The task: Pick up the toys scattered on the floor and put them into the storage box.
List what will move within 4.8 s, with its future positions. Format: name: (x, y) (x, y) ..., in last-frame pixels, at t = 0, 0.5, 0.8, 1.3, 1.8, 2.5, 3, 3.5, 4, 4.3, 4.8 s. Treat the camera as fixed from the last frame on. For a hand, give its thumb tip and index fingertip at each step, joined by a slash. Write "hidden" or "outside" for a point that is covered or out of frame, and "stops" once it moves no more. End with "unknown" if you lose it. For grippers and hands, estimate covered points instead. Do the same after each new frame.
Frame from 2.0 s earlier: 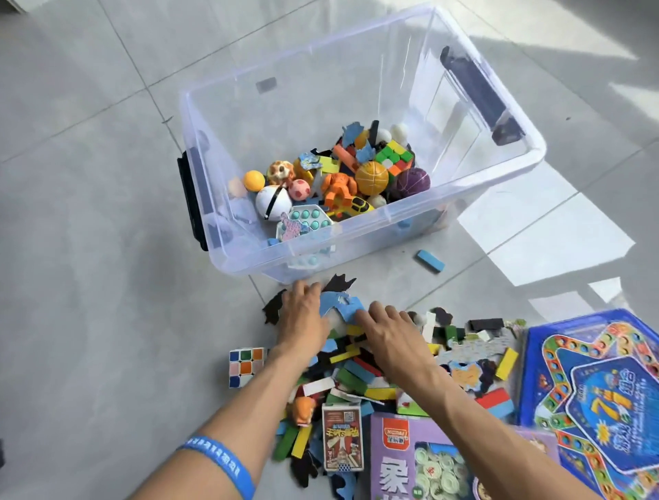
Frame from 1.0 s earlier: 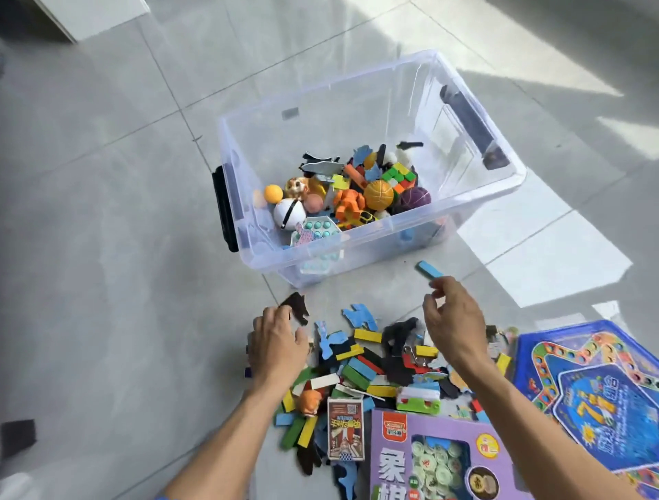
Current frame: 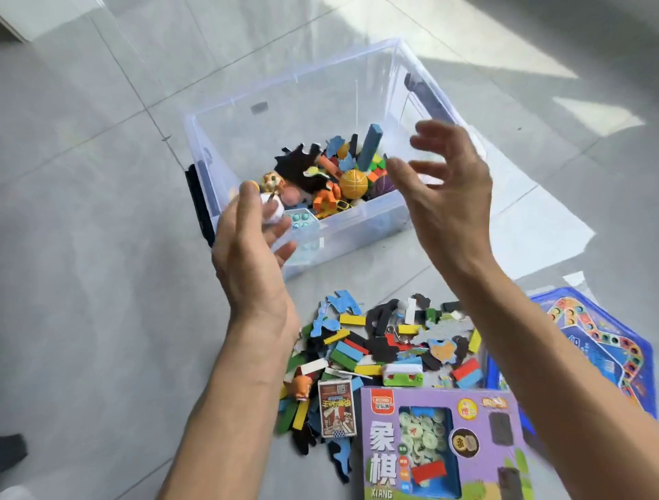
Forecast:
white-edged Rubik's cube: (250, 353) (250, 353) (250, 353) (250, 353) (250, 353) (250, 353) (250, 353) (254, 351) (264, 246) (284, 165) (293, 170)
small card box: (337, 408) (337, 408) (337, 408) (337, 408) (337, 408) (337, 408) (337, 408) (328, 422) (344, 263) (333, 157) (327, 162)
blue block: (370, 146) (337, 183) (337, 183) (337, 183) (337, 183) hidden hidden hidden hidden hidden hidden
curved black puzzle piece: (381, 315) (376, 325) (379, 316) (375, 315) (385, 329) (428, 157) hidden hidden hidden hidden hidden
left hand: (266, 202)/(273, 203) (330, 323)/(320, 314) (328, 313)/(321, 298) (333, 312)/(345, 287) (340, 316)/(331, 315) (358, 295)/(367, 294) (352, 356)/(357, 351) (268, 359)/(250, 340) (255, 241)/(218, 218) (238, 198)/(219, 182) (312, 390)/(305, 372)
right hand: (395, 170)/(412, 149) (391, 346)/(380, 331) (387, 334)/(388, 329) (394, 320)/(387, 304) (390, 334)/(403, 328) (519, 358)/(507, 326) (445, 390)/(443, 377) (329, 444)/(315, 392) (301, 294)/(335, 208) (352, 200)/(367, 170) (356, 423)/(350, 408)

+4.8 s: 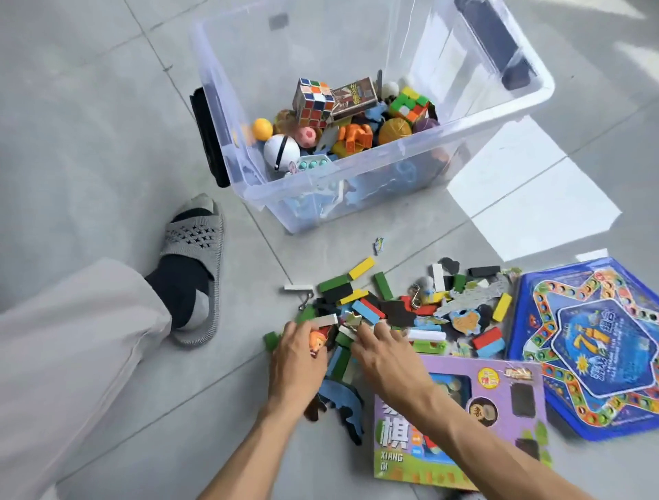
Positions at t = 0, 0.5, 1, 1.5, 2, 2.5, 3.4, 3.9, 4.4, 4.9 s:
orange-haired toy figure: (317, 341) (305, 83) (312, 144) stops
handful of green, black and yellow blocks: hidden hidden hidden hidden (349, 291) (320, 276) (342, 288) (346, 292) (334, 292) (340, 95)
handful of red, green and yellow blocks: hidden hidden hidden (389, 303) (386, 293) (398, 290) (365, 278) (382, 285) (413, 289) hidden
left hand: (325, 345)/(319, 327) (326, 75)/(269, 35) (338, 367)/(342, 346) (349, 326)/(350, 320) (360, 295)/(354, 290) (322, 281)/(324, 271) (348, 290)/(333, 278) (351, 298)/(336, 286) (344, 270)/(346, 281) (302, 25)/(317, 60)
right hand: (369, 380)/(364, 365) (423, 34)/(446, 15) (367, 321)/(366, 309) (390, 314)/(382, 303) (376, 294)/(387, 297) (386, 296)/(398, 293) (362, 273)/(366, 264) (376, 284)/(380, 282) (393, 281)/(398, 297) outside/(439, 39)

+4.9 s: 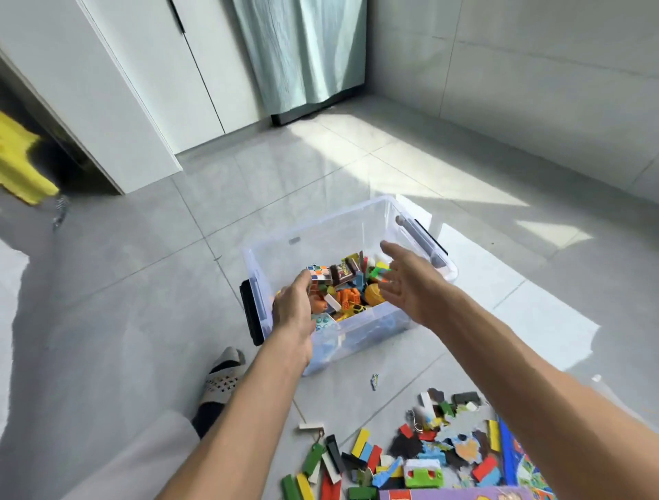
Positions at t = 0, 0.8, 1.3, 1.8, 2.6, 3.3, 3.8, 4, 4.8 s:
handful of dark blocks: hidden hidden (390, 453) (406, 395) hidden hidden hidden hidden hidden
handful of green, blue and red blocks: hidden hidden hidden hidden hidden hidden (290, 494) (270, 485) (302, 490)
left hand: (309, 273)/(317, 284) (379, 477)/(371, 443) (368, 476)/(363, 425) (361, 423)/(359, 415) (323, 314)/(320, 305) (318, 458)/(310, 438) (285, 492)/(283, 467) (277, 498)/(281, 473) (308, 498)/(293, 468)
right hand: (377, 248)/(379, 262) (413, 459)/(415, 437) (390, 461)/(388, 434) (392, 395)/(394, 393) (374, 312)/(366, 305) outside/(325, 487) outside/(333, 498) outside (337, 493)/(338, 489)

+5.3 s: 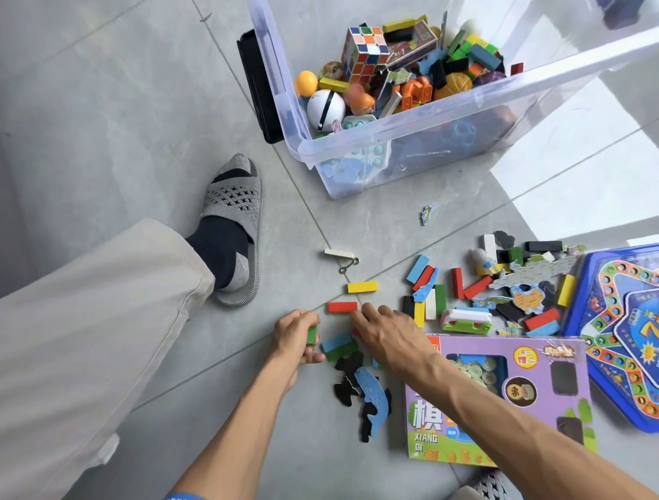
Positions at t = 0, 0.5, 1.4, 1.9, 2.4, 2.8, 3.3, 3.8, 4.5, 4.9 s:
white block: (340, 254) (340, 254) (340, 254) (340, 254) (340, 254) (340, 254) (353, 266) (355, 289) (355, 279) (371, 24)
handful of green, blue and red blocks: (311, 335) (335, 342) (331, 301) (339, 300) (366, 174) (400, 74) (412, 74) (412, 74) (412, 74) hidden
handful of yellow and blue blocks: hidden (376, 311) (359, 350) (359, 345) (469, 152) (469, 20) hidden hidden hidden hidden
bunch of red and white pieces: hidden hidden hidden hidden hidden hidden (408, 277) (419, 281) (459, 120) (439, 12)
left hand: (317, 323)/(316, 324) (352, 349)/(340, 327) (339, 309)/(325, 287) (342, 311)/(335, 303) (403, 151)/(391, 138) (385, 60)/(402, 73) (349, 270)/(353, 254) (353, 293)/(355, 285) (365, 281)/(360, 290) (393, 63)/(396, 110)
right hand: (363, 336)/(366, 328) (382, 312)/(375, 298) (380, 391)/(383, 367) (382, 376)/(379, 364) (450, 139)/(452, 160) (505, 100)/(468, 116) (426, 298)/(420, 270) (436, 296)/(434, 276) (466, 139)/(470, 125) (466, 232)/(464, 225)

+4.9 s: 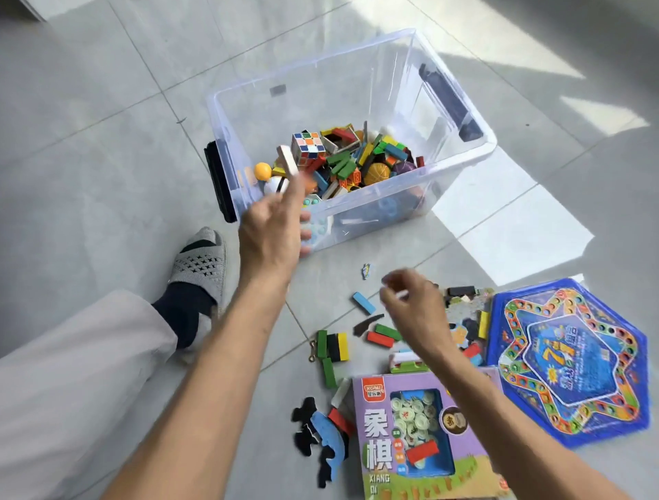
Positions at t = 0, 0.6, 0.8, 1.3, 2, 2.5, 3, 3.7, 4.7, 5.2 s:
green and white toy: (408, 363) (408, 363) (408, 363) (408, 363) (408, 363) (408, 363) (408, 363) (408, 363) (408, 363) (401, 344)
metal wire puzzle: (312, 350) (312, 350) (312, 350) (312, 350) (312, 350) (331, 328) (329, 331) (318, 346) hidden hidden
bunch of yellow, black and green blocks: (334, 346) (350, 341) (350, 348) (331, 197) (334, 142) (334, 142) (334, 142) hidden hidden hidden
bunch of red and green blocks: (383, 336) (389, 333) (395, 332) (350, 147) (365, 156) (365, 156) (365, 156) hidden hidden hidden
blue block: (362, 303) (362, 303) (362, 303) (362, 303) (362, 303) (362, 303) (357, 299) (359, 326) hidden hidden
thin black puzzle piece: (367, 324) (367, 324) (367, 324) (367, 324) (375, 336) (381, 344) (372, 350) (361, 358) hidden hidden
left hand: (303, 182)/(311, 208) (358, 343)/(341, 315) (351, 353)/(339, 324) (315, 178)/(324, 188) (332, 363)/(329, 353) (334, 338)/(330, 342) (329, 342)/(327, 337) (321, 354)/(317, 358) (407, 312)/(403, 296) (408, 342)/(403, 332)
right hand: (385, 285)/(384, 280) (385, 341)/(388, 324) (388, 341)/(394, 325) (357, 155)/(355, 156) (374, 346)/(367, 335) (381, 358)/(392, 351) (365, 305)/(371, 305) (359, 332)/(364, 334) (453, 322)/(449, 322) (440, 349)/(440, 325)

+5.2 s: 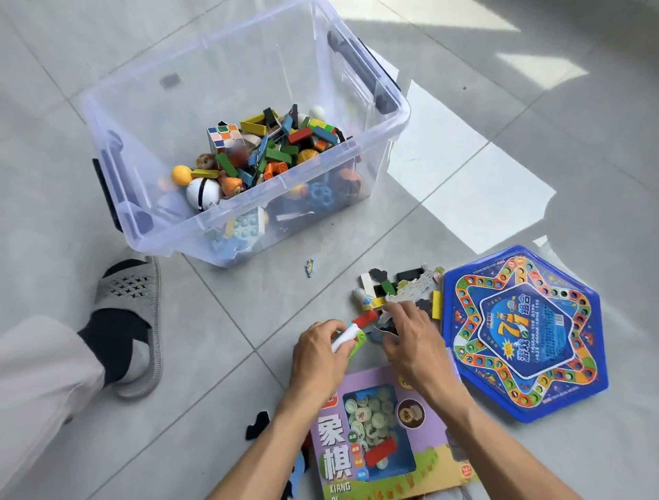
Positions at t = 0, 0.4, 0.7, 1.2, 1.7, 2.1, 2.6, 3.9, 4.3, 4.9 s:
green and white toy: (349, 340) (292, 284) (209, 84) (265, 136) stops
blue block: hidden (311, 336) (311, 336) (315, 328) (230, 125) (215, 124) stops
pair of yellow and red blocks: hidden hidden hidden hidden hidden (356, 329) (366, 331) (287, 334) (282, 331) (277, 320)
blue and black puzzle piece: hidden hidden hidden hidden hidden (379, 354) (378, 345) (371, 360) (371, 341) (347, 291)
purple Chinese chess box: (389, 433) (389, 433) (389, 433) (389, 433) (389, 433) (389, 433) (389, 433) (383, 454) (376, 443) (376, 443)
left hand: (352, 339)/(347, 329) (275, 283)/(267, 271) (190, 174)/(189, 168) (320, 337)/(306, 327) (242, 186)/(246, 185) (335, 328)/(338, 324) (367, 336)/(362, 319) (293, 339)/(303, 332) (290, 339)/(300, 331) (277, 313)/(295, 313)
right hand: (389, 339)/(387, 314) (381, 344)/(385, 343) (346, 313)/(354, 323) (371, 307)/(372, 288) (350, 287)/(356, 288) (400, 269)/(400, 260) (385, 351)/(387, 350) (372, 363)/(387, 358) (373, 347)/(378, 345) (356, 300)/(365, 301)

